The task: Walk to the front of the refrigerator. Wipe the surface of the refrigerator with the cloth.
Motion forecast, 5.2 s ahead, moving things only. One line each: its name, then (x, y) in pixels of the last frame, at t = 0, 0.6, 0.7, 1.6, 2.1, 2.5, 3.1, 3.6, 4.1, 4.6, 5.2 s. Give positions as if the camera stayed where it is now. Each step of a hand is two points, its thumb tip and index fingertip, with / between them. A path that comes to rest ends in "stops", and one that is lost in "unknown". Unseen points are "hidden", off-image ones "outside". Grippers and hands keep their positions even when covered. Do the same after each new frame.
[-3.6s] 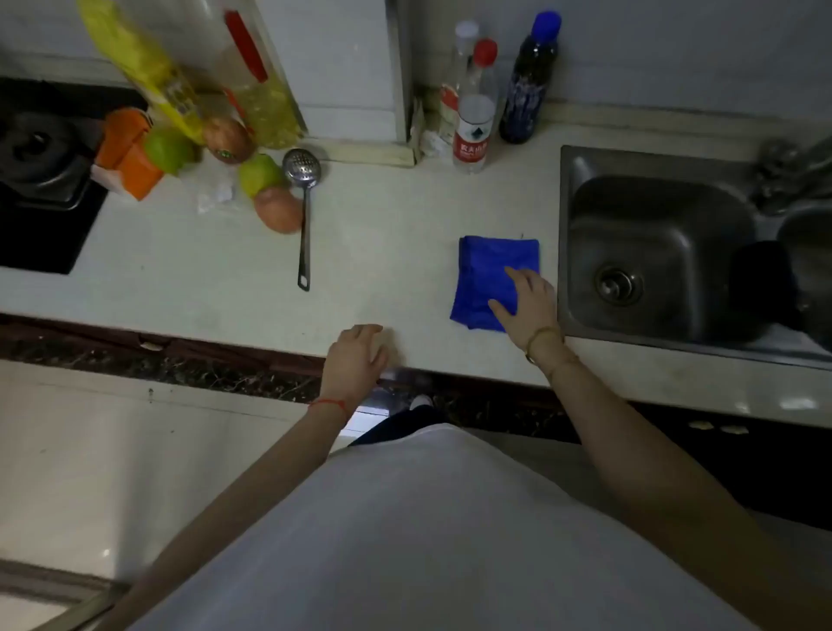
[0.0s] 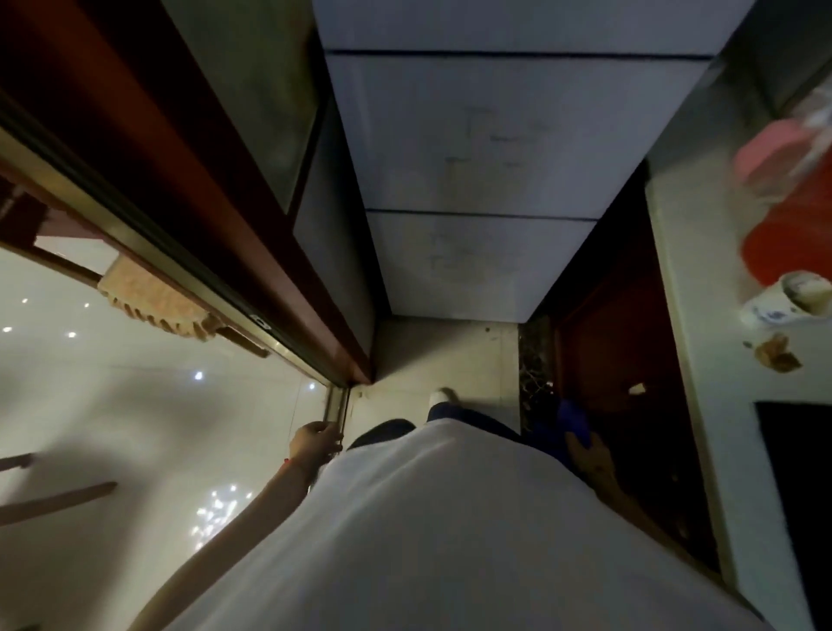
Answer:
blue cloth: (569, 423) outside outside hidden hidden hidden outside outside outside hidden hidden
left hand: (338, 428)/(342, 433) outside outside outside outside outside outside outside outside outside outside
right hand: (566, 432)/(576, 428) outside outside unknown

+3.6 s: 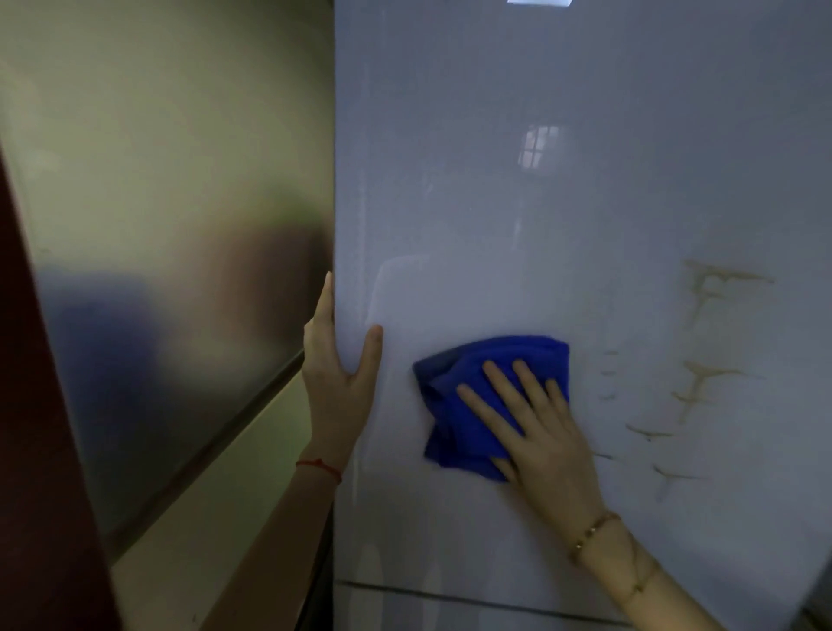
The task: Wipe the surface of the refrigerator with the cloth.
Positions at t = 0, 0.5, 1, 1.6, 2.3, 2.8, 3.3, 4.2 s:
blue cloth: (491, 403) (503, 324) (538, 191) (548, 125) (560, 401) (582, 410) (655, 425) (630, 459)
left hand: (376, 328)/(325, 282) (377, 326)/(325, 279) (379, 327)/(327, 278) (379, 328)/(323, 277) (431, 313)/(389, 269) stops
right hand: (483, 434)/(467, 376) (489, 355)/(476, 296) (505, 219)/(513, 148) (501, 161)/(526, 86) (546, 428)/(541, 367) (575, 440)/(567, 383) (638, 447)/(641, 398) (628, 484)/(627, 434)

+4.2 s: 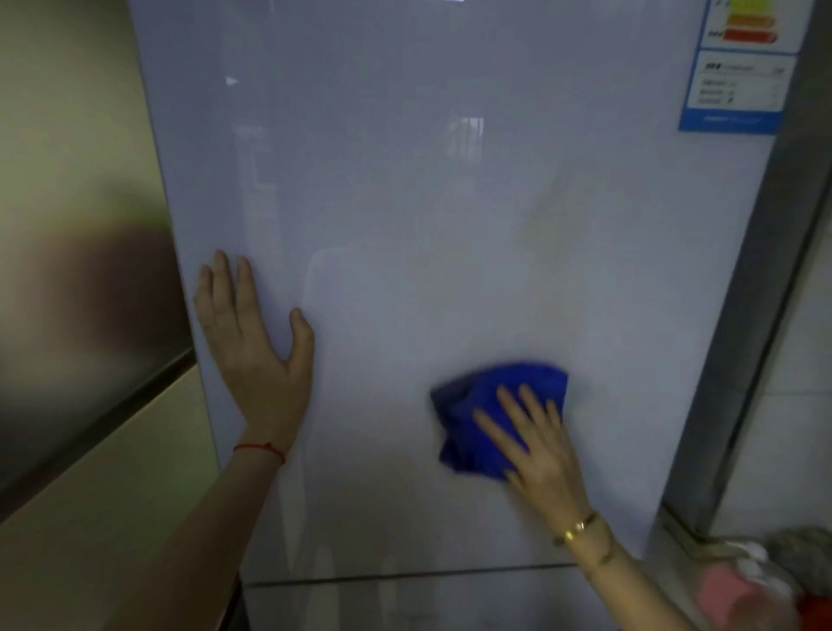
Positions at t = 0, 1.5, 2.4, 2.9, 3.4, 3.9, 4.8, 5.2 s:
blue cloth: (497, 418) (497, 257) (410, 484) (497, 475) (455, 452) outside outside outside
left hand: (286, 306)/(231, 267) (288, 307)/(235, 264) (276, 394)/(230, 362) (289, 461)/(237, 428) (284, 477)/(237, 449) outside outside outside
right hand: (502, 441)/(487, 395) (492, 278)/(493, 229) (414, 498)/(388, 478) (495, 496)/(481, 465) (440, 472)/(437, 442) outside/(372, 620) outside outside

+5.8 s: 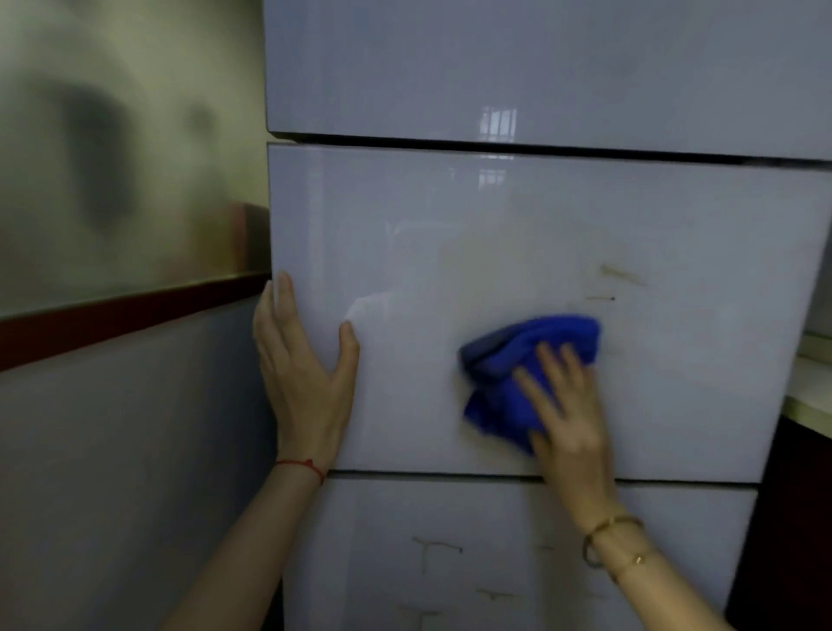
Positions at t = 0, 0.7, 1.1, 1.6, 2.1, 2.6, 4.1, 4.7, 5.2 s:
blue cloth: (528, 377) (634, 234) (633, 250) (549, 243) (517, 258) (518, 234) (622, 349) (509, 329) (526, 392)
left hand: (341, 323)/(276, 277) (337, 323)/(278, 282) (337, 324)/(276, 282) (339, 327)/(278, 282) (331, 335)/(278, 281) stops
right hand: (532, 404)/(525, 358) (605, 255)/(635, 212) (602, 272)/(628, 229) (522, 264)/(542, 216) (498, 275)/(508, 229) (496, 255)/(508, 208) (603, 367)/(619, 328) (508, 349)/(504, 307) (527, 424)/(518, 376)

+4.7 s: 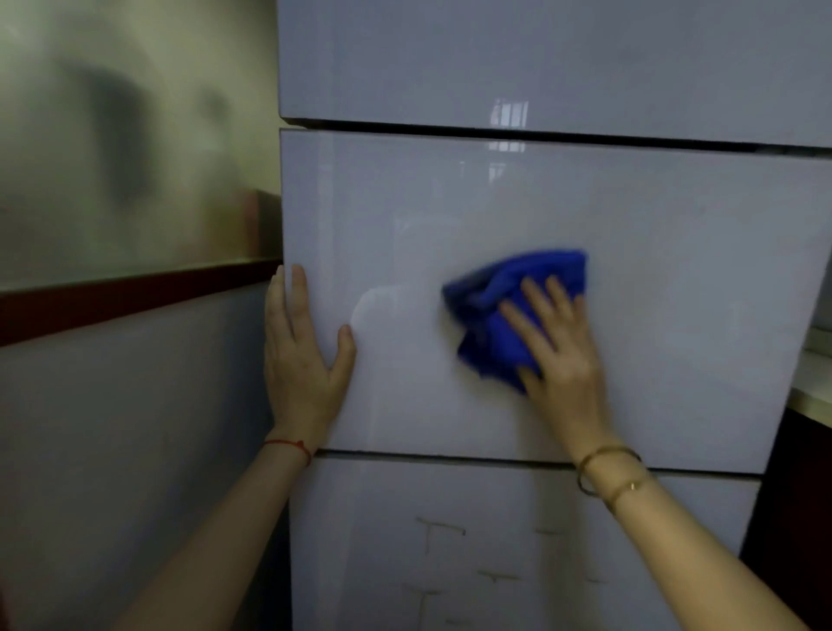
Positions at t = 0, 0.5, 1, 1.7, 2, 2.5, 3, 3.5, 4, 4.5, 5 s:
blue cloth: (515, 316) (531, 379) (476, 394) (433, 575) (423, 568) (440, 562) (471, 531) (491, 504) (504, 516) (488, 523) (484, 531)
left hand: (339, 322)/(289, 269) (338, 321)/(290, 269) (335, 386)/(289, 341) (328, 554)/(289, 517) (333, 555)/(292, 519) (344, 575)/(299, 544) (341, 576)/(298, 544) (342, 575)/(299, 544) (344, 575)/(300, 544) (344, 577)/(300, 545) (340, 581)/(300, 544)
right hand: (514, 337)/(511, 294) (532, 411)/(524, 363) (486, 414)/(476, 371) (448, 589)/(420, 562) (414, 592)/(402, 561) (426, 579)/(419, 556) (449, 546)/(456, 513) (468, 517)/(474, 484) (485, 537)/(484, 499) (468, 539)/(469, 504) (476, 544)/(469, 517)

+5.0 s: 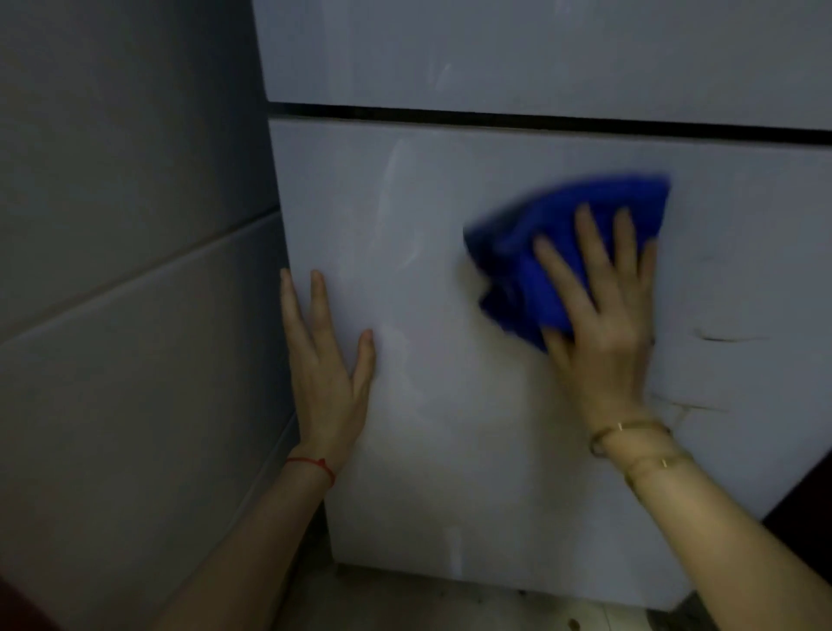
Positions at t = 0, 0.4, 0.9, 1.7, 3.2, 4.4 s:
blue cloth: (569, 258) (524, 428) (529, 436) (703, 305) (717, 239) (677, 458)
left hand: (364, 325)/(309, 272) (365, 329)/(310, 275) (376, 328)/(314, 276) (454, 316)/(406, 265) (454, 319)/(408, 266) (411, 371)/(376, 318)
right hand: (552, 283)/(549, 234) (522, 439)/(490, 409) (529, 435)/(494, 416) (643, 325)/(682, 273) (644, 260)/(696, 200) (643, 478)/(670, 439)

